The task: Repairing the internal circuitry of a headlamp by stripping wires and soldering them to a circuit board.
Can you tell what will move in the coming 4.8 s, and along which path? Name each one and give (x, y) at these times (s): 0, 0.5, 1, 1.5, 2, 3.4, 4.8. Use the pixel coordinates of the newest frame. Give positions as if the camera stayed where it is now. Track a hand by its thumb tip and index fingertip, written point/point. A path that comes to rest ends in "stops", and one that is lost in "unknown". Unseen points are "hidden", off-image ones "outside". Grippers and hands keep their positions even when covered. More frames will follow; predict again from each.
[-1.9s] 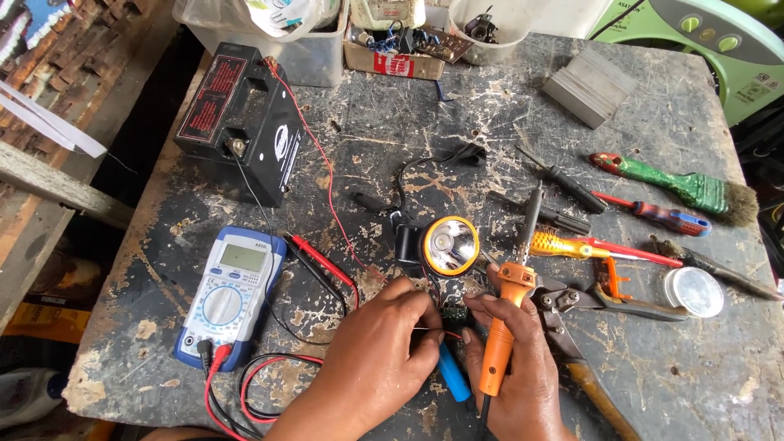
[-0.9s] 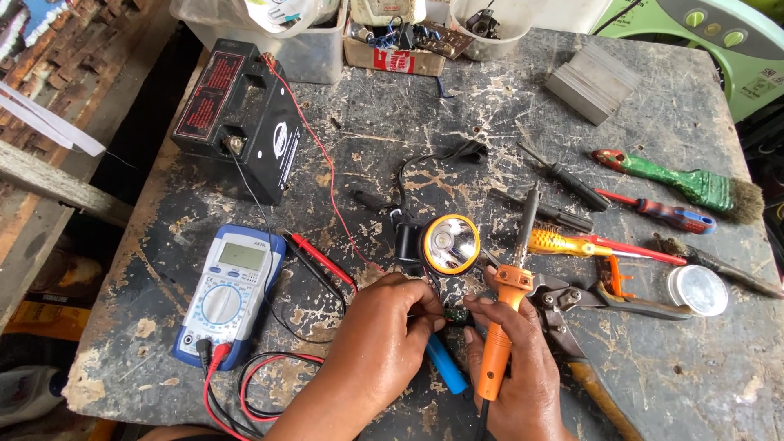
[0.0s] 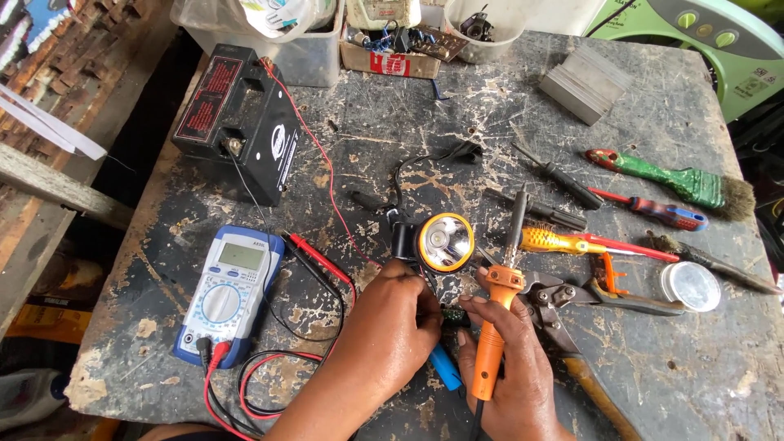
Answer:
orange soldering iron: (499, 309) (499, 310) (503, 307) (523, 319) (659, 383) (559, 394) (582, 393)
right hand: (462, 344)/(478, 302) (463, 344)/(480, 303) (470, 343)/(485, 304) (492, 345)/(498, 311) (667, 407)/(650, 371) (551, 412)/(548, 380) (579, 419)/(570, 377)

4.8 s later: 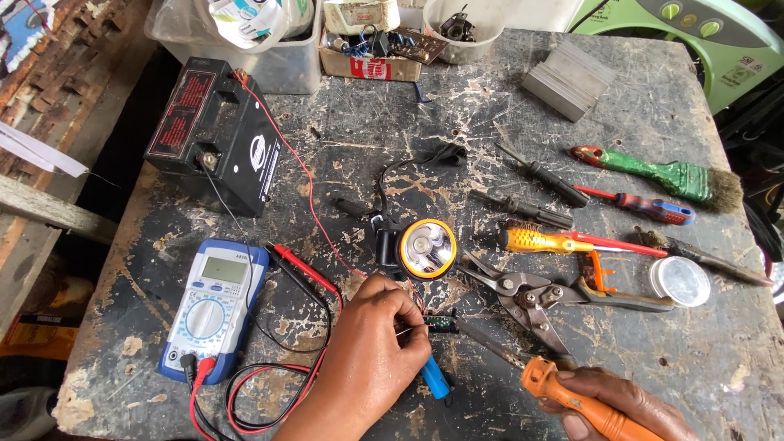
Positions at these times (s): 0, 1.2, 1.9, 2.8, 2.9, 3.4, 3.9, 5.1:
orange soldering iron: (570, 396) (496, 297) (525, 319) (614, 158) (602, 157) (589, 161) stops
thin black wire: (250, 274) (250, 274) (250, 274) (250, 274) (250, 274) (250, 274) (250, 274) (265, 260)
left hand: (419, 331)/(419, 333) (417, 333)/(415, 333) (404, 320)/(395, 314) (424, 397)/(417, 380) (423, 399)/(417, 379) (380, 354)/(370, 343) (303, 314)/(322, 293) (298, 344)/(292, 331)
right hand: (567, 422)/(558, 379) (447, 343)/(487, 290) (477, 354)/(514, 312) (619, 197)/(589, 151) (619, 191)/(580, 151) (549, 264)/(532, 244) (448, 366)/(445, 357) (461, 393)/(460, 382)

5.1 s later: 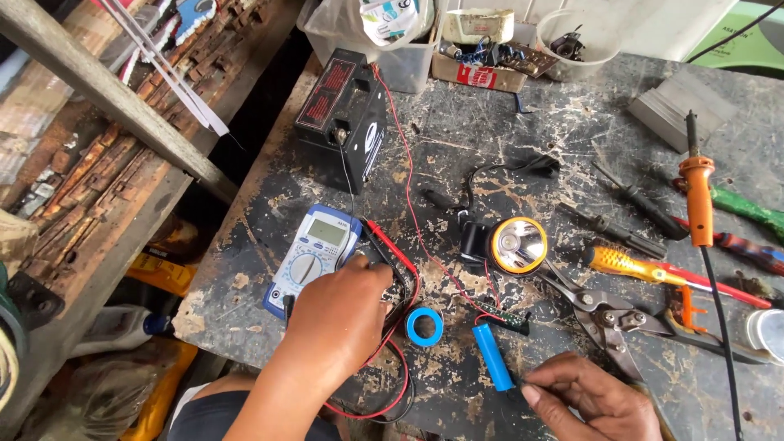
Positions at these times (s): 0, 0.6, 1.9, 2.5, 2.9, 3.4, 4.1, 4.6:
blue cylindrical battery: (492, 356) (492, 356) (476, 341) (473, 325) stops
thin black wire: (368, 230) (362, 240) (383, 242) stops
left hand: (382, 310)/(378, 298) (373, 324)/(378, 307) (466, 372)/(474, 361) (502, 390)/(493, 375) (498, 380)/(497, 378) (502, 380)/(498, 377) (503, 375)/(497, 373) (496, 382)/(499, 383)
right hand: (526, 393)/(526, 382) (531, 393)/(536, 389) (500, 374)/(504, 359) (502, 380)/(506, 380) (504, 385)/(513, 375) (514, 381)/(512, 376) stops

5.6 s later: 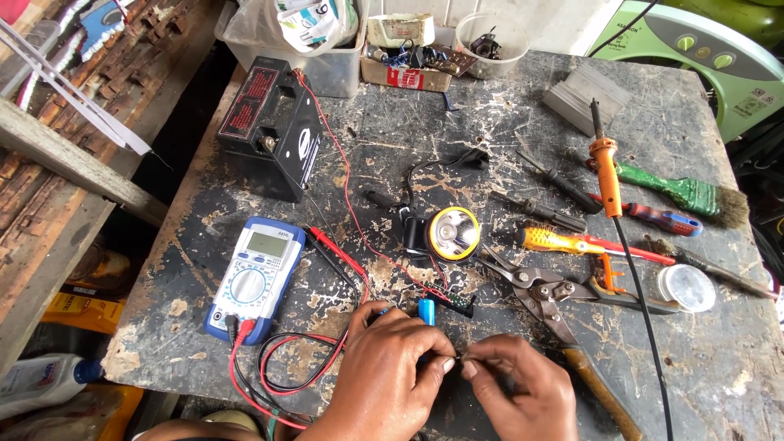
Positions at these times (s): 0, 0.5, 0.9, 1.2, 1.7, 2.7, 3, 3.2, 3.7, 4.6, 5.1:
left hand: (448, 362)/(445, 364) (446, 363)/(445, 365) (446, 363)/(446, 365) (446, 364)/(444, 366) (443, 370)/(438, 370) (435, 367)/(431, 369) (441, 369)/(436, 368) (441, 368)/(436, 368) (437, 376)/(429, 375) (436, 370)/(435, 370) (439, 361)/(429, 369)
right hand: (464, 367)/(470, 356) (460, 366)/(464, 361) (459, 366)/(462, 360) (459, 366)/(460, 358) (458, 368)/(458, 360) (457, 362)/(453, 368) (457, 363)/(456, 355) (453, 369)/(457, 359) (454, 372)/(453, 368) (455, 374)/(454, 359) (457, 360)/(457, 374)

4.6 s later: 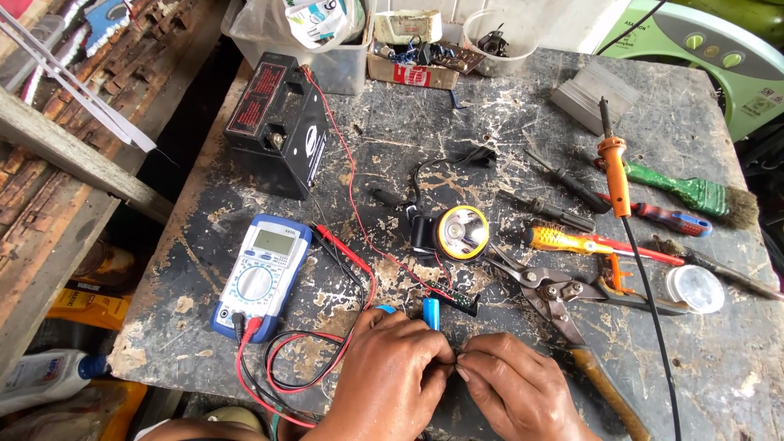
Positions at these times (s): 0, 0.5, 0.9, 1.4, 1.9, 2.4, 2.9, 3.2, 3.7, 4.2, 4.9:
blue cylindrical battery: (431, 314) (431, 313) (434, 312) (433, 311) (427, 298) (418, 288) (419, 286) (423, 286) (425, 286) stops
thin black wire: (333, 246) (333, 247) (333, 244) (332, 243) (335, 242) (336, 236) (341, 234) stops
left hand: (445, 370)/(444, 370) (448, 361)/(438, 369) (454, 359)/(449, 362) (444, 352)/(445, 357) (457, 327)/(454, 336) (454, 317)/(449, 329) stops
right hand: (465, 374)/(464, 360) (465, 360)/(465, 374) (467, 354)/(467, 368) (468, 320)/(473, 304) (473, 329)/(472, 298) (478, 328)/(477, 292) (479, 329)/(476, 292) (474, 329)/(470, 292) (473, 328)/(469, 290) stops

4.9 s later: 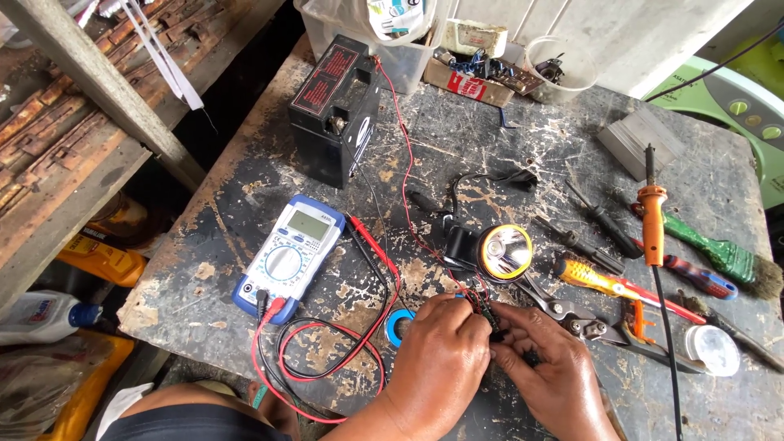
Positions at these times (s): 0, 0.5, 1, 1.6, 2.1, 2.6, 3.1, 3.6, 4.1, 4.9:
right hand: (493, 347)/(493, 305) (492, 347)/(493, 304) (498, 353)/(494, 291) (499, 352)/(484, 295) (499, 351)/(491, 290) (499, 351)/(490, 292) (500, 350)/(491, 293) (501, 351)/(491, 289) (502, 351)/(489, 294) (499, 349)/(497, 289)

